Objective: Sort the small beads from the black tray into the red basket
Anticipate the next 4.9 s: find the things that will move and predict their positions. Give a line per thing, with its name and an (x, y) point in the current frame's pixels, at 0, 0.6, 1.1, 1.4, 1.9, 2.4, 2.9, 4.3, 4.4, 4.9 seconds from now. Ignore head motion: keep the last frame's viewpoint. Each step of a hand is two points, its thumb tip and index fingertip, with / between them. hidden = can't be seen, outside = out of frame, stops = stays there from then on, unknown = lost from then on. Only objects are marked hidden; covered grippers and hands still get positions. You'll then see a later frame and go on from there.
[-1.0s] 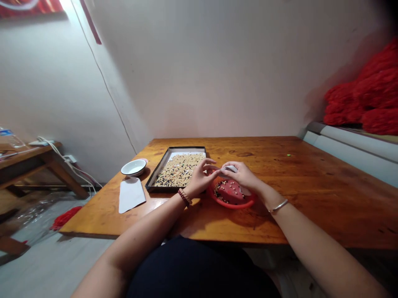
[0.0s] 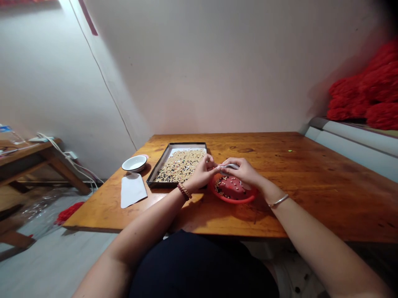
left hand: (223, 168)/(214, 163) (216, 163)/(214, 163) (198, 170)/(195, 169) (199, 171)/(195, 173) (200, 172)/(196, 175) (201, 174)/(199, 178) (198, 174)/(197, 177) (219, 167)/(213, 170) (219, 168)/(213, 171) (221, 173)/(220, 169)
right hand: (221, 170)/(220, 169) (223, 165)/(222, 167) (226, 161)/(226, 165) (227, 160)/(228, 166) (226, 159)/(229, 167) (228, 157)/(233, 168) (229, 156)/(233, 167) (220, 167)/(221, 168) (220, 168)/(221, 169) (220, 172)/(223, 170)

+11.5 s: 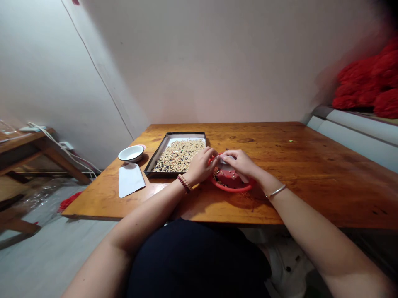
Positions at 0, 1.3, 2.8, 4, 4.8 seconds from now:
left hand: (220, 157)/(217, 159) (220, 161)/(219, 161) (219, 157)/(218, 149) (216, 160)/(216, 158) (218, 157)/(218, 156)
right hand: (221, 156)/(219, 161) (226, 146)/(226, 154) (221, 156)/(219, 159) stops

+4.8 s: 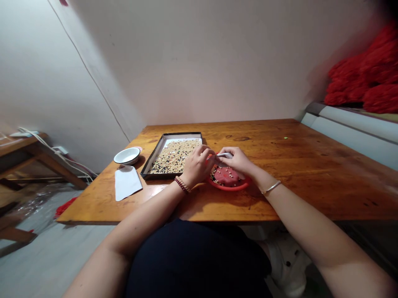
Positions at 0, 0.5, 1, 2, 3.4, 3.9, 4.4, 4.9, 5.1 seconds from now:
left hand: (214, 157)/(214, 156) (217, 159)/(214, 157) (218, 158)/(216, 158) (184, 158)/(184, 155) (188, 159)/(187, 162) (187, 160)/(186, 162) (216, 158)/(215, 157) stops
right hand: (216, 159)/(217, 160) (217, 161)/(216, 160) (217, 161)/(218, 158) (219, 157)/(221, 159) (220, 155)/(220, 156) (220, 154)/(220, 155) (223, 149)/(224, 154) (219, 151)/(221, 157) (217, 154)/(219, 160)

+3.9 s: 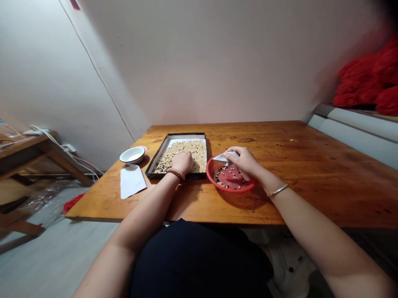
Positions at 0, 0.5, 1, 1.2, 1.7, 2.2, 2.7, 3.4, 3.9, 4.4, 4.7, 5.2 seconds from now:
folded white tissue: (225, 156) (231, 157) (231, 160) (231, 163) (231, 161) (226, 158) (225, 158) (226, 157) stops
left hand: (191, 160)/(190, 162) (220, 158)/(220, 158) (219, 157)/(218, 156) (219, 158)/(219, 156) (220, 158)/(220, 158) (217, 159)/(214, 157) (219, 160)/(213, 159) (217, 161)/(217, 156) (221, 157)/(220, 157) stops

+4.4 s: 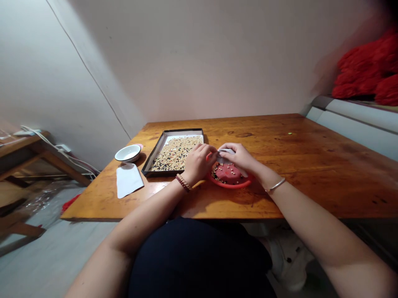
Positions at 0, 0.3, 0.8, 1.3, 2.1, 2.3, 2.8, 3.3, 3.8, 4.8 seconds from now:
left hand: (217, 153)/(214, 154) (217, 154)/(214, 155) (218, 154)/(216, 155) (217, 154)/(215, 155) (218, 155)/(215, 155) (218, 155)/(215, 156) (183, 150)/(183, 147) (189, 156)/(189, 157) (187, 153)/(188, 155) (193, 160)/(191, 162)
right hand: (220, 154)/(218, 154) (220, 154)/(219, 153) (220, 154)/(219, 153) (219, 152)/(219, 154) (220, 152)/(220, 154) (221, 153)/(221, 153) (220, 155)/(221, 157) (218, 152)/(219, 155) (224, 148)/(222, 149) (223, 146)/(222, 150)

